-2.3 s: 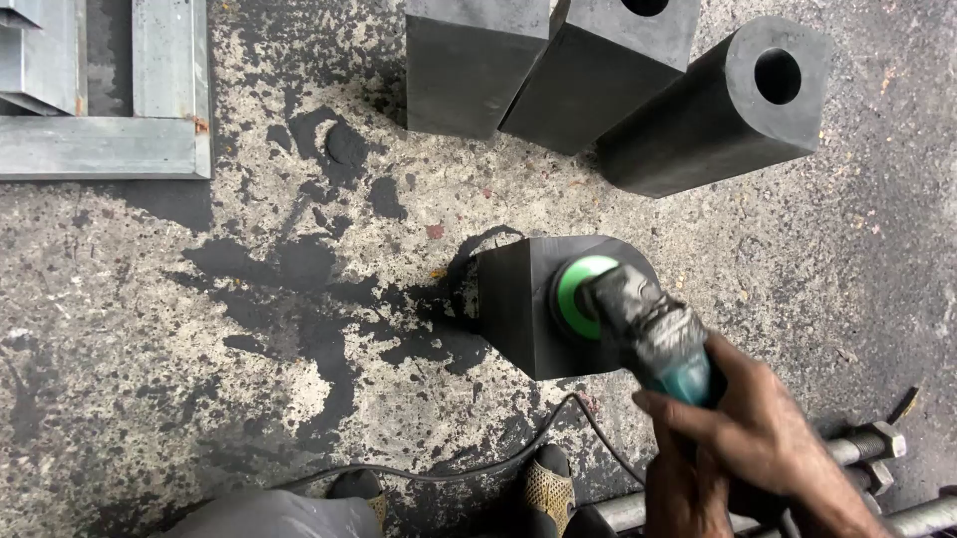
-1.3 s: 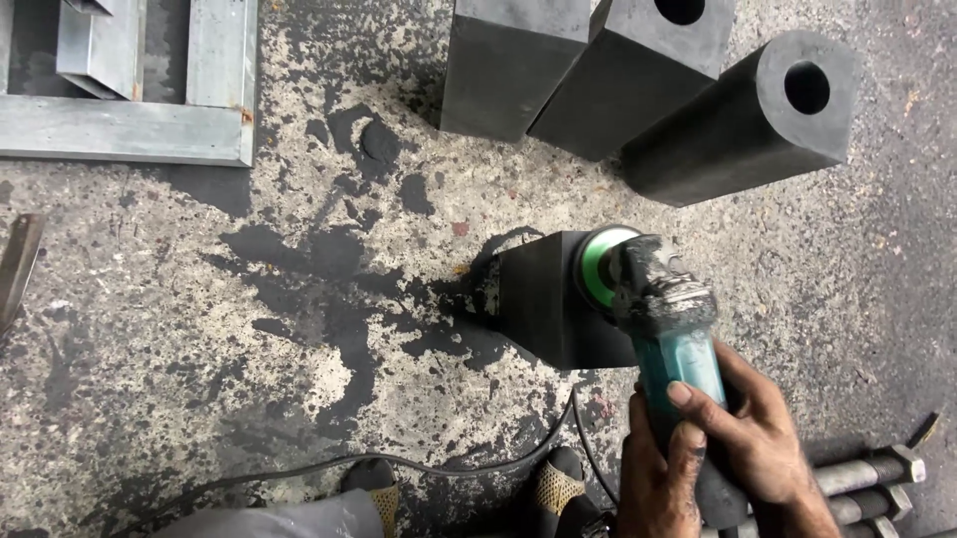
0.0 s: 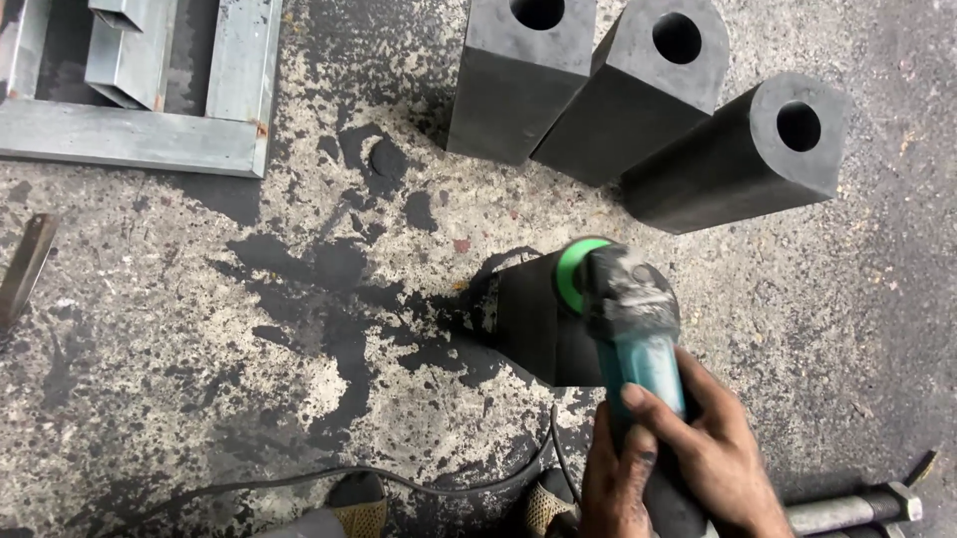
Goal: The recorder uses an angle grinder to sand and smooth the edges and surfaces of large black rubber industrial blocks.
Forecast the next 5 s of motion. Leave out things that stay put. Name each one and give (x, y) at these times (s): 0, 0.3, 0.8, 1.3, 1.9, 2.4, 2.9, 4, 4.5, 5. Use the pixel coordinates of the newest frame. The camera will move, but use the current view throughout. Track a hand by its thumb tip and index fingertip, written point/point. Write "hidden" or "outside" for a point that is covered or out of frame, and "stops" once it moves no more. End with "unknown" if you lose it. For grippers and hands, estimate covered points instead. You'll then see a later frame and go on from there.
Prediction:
teal angle grinder with green disc: (637, 341) (646, 340) (708, 362) (579, 350) (582, 347) (598, 336) (548, 328) (596, 337) (660, 379) (652, 361)
left hand: (635, 430)/(631, 392) (651, 435)/(625, 405) (688, 446)/(676, 398) (562, 411)/(541, 384) (552, 438)/(528, 402) (543, 440)/(518, 406) (480, 412)/(464, 392) (545, 410)/(517, 382) unknown
right hand: (630, 388)/(661, 348) (646, 395)/(667, 356) (715, 390)/(684, 381) (590, 373)/(569, 357) (616, 366)/(589, 346) (631, 354)/(596, 346) (608, 346)/(580, 330) (620, 353)/(598, 341) (657, 408)/(631, 390) (659, 375)/(638, 371)

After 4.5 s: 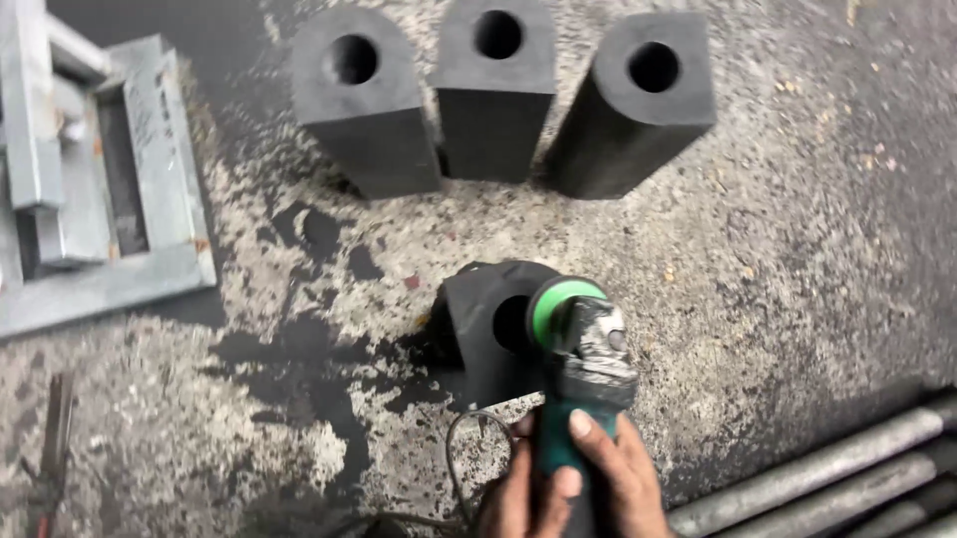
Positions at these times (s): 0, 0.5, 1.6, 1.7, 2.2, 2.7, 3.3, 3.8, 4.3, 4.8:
teal angle grinder with green disc: (586, 392) (591, 367) (609, 359) (595, 357) (611, 356) (581, 350) (572, 348) (584, 349) (627, 373) (594, 360)
right hand: (579, 426)/(564, 406) (582, 389)/(575, 382) (603, 380)/(589, 387) (599, 378)/(588, 383) (617, 390)/(610, 384) (588, 392)/(593, 374) (583, 385)/(588, 373) (594, 379)/(595, 371) (634, 412)/(629, 404) (584, 389)/(593, 378)

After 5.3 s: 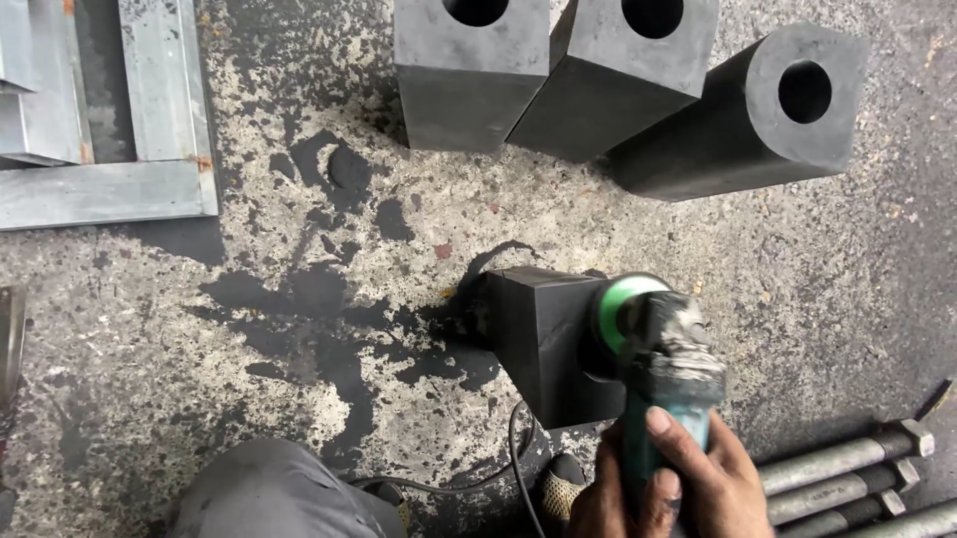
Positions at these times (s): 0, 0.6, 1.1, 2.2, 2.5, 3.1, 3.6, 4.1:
teal angle grinder with green disc: (670, 386) (678, 392) (655, 383) (639, 387) (631, 393) (673, 393) (644, 384) (645, 374)
left hand: (662, 474)/(631, 408) (651, 461)/(622, 395) (658, 481)/(633, 414) (651, 487)/(615, 418) (660, 485)/(629, 416) (664, 492)/(635, 419) (647, 483)/(612, 413) (651, 475)/(617, 405)
right hand: (666, 418)/(659, 400) (671, 422)/(664, 409) (651, 425)/(647, 404) (630, 431)/(628, 408) (629, 431)/(628, 409) (670, 428)/(665, 409) (646, 422)/(639, 401) (644, 412)/(636, 390)

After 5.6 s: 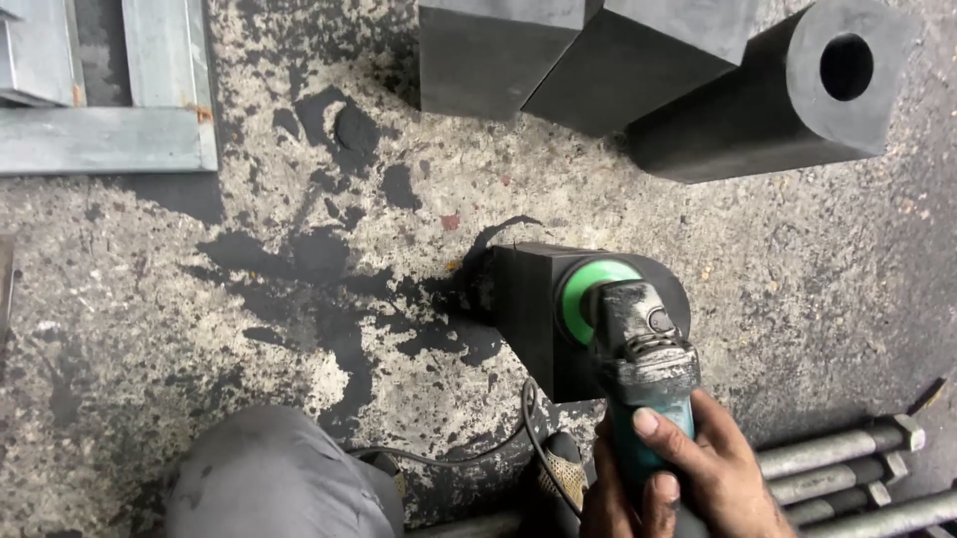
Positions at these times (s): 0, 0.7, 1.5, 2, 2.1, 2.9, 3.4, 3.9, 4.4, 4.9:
teal angle grinder with green disc: (648, 377) (668, 370) (814, 418) (826, 428) (749, 421) (780, 404) (697, 376) (688, 386) (672, 386) (671, 390)
black rubber block with hole: (565, 320) (565, 320) (565, 320) (613, 285) (565, 304) (581, 299) stops
left hand: (664, 475)/(612, 415) (675, 471)/(628, 400) (786, 522)/(737, 447) (638, 434)/(680, 360) (538, 415)/(622, 334) (634, 446)/(625, 424) (705, 521)/(728, 480) (697, 523)/(714, 477) (680, 513)/(708, 472) (682, 524)/(702, 472)
right hand: (655, 417)/(652, 400) (672, 404)/(662, 391) (785, 454)/(779, 425) (784, 462)/(784, 447) (745, 453)/(735, 441) (743, 441)/(760, 404) (673, 438)/(717, 384) (664, 440)/(703, 403) (644, 435)/(690, 395) (641, 441)/(686, 404)

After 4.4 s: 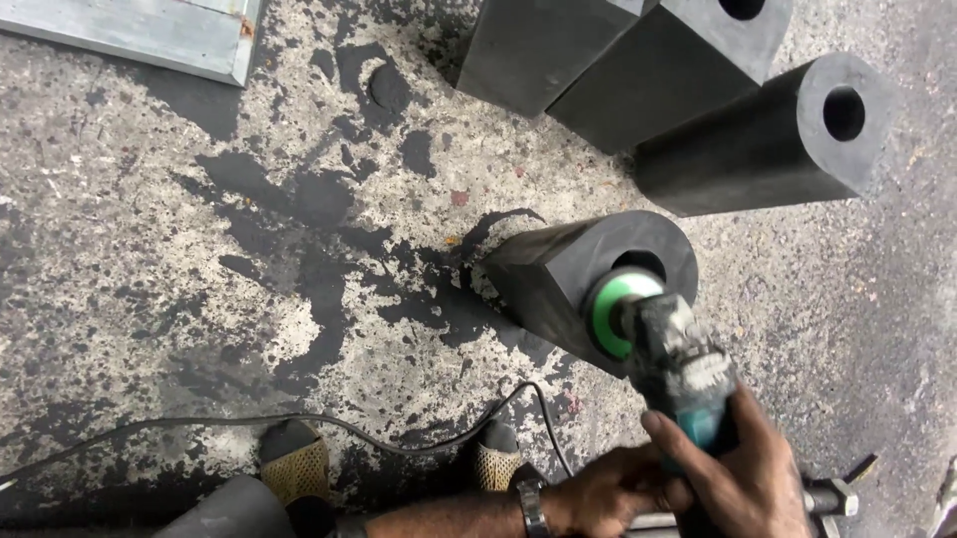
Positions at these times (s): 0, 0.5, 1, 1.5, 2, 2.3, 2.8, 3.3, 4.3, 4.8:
teal angle grinder with green disc: (680, 374) (681, 375) (669, 352) (686, 355) (675, 360) (689, 360) (674, 353) (677, 350) (714, 337) (691, 346)
left hand: (685, 491)/(701, 465) (690, 497)/(699, 462) (684, 476)/(695, 451) (687, 475)/(702, 447) (692, 474)/(711, 433) (699, 474)/(713, 428) (695, 480)/(709, 431) (701, 481)/(721, 450) (729, 470)/(733, 429) (724, 475)/(729, 419)
right hand: (654, 415)/(694, 386) (652, 419)/(690, 394) (653, 409)/(692, 374) (655, 402)/(690, 376) (652, 400)/(691, 373) (658, 396)/(700, 371) (654, 408)/(694, 369) (660, 414)/(702, 375) (686, 398)/(726, 376) (681, 400)/(720, 376)

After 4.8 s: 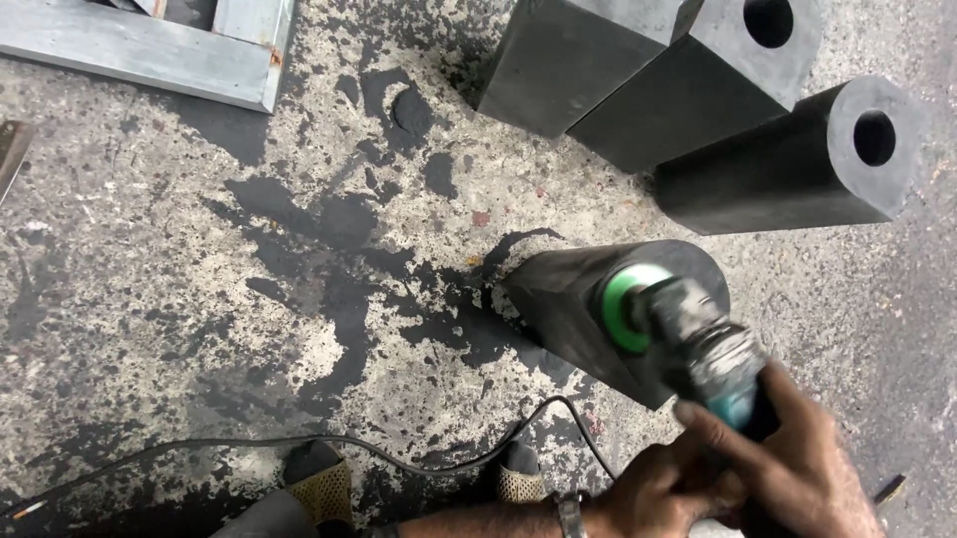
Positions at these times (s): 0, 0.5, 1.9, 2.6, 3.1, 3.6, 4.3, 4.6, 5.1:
teal angle grinder with green disc: (706, 356) (778, 407) (751, 427) (735, 412) (737, 414) (706, 414) (708, 408) (710, 396) (709, 408)
left hand: (744, 483)/(745, 427) (730, 537)/(709, 477) outside/(757, 528) (746, 537)/(734, 473) outside/(735, 478) outside/(736, 479) (727, 529)/(726, 468) (718, 537)/(716, 470) outside/(699, 511)
right hand: (697, 409)/(733, 385) (741, 435)/(772, 398) (724, 477)/(751, 439) (705, 467)/(748, 433) (701, 472)/(746, 425) (695, 473)/(750, 412) (691, 467)/(737, 409) stops

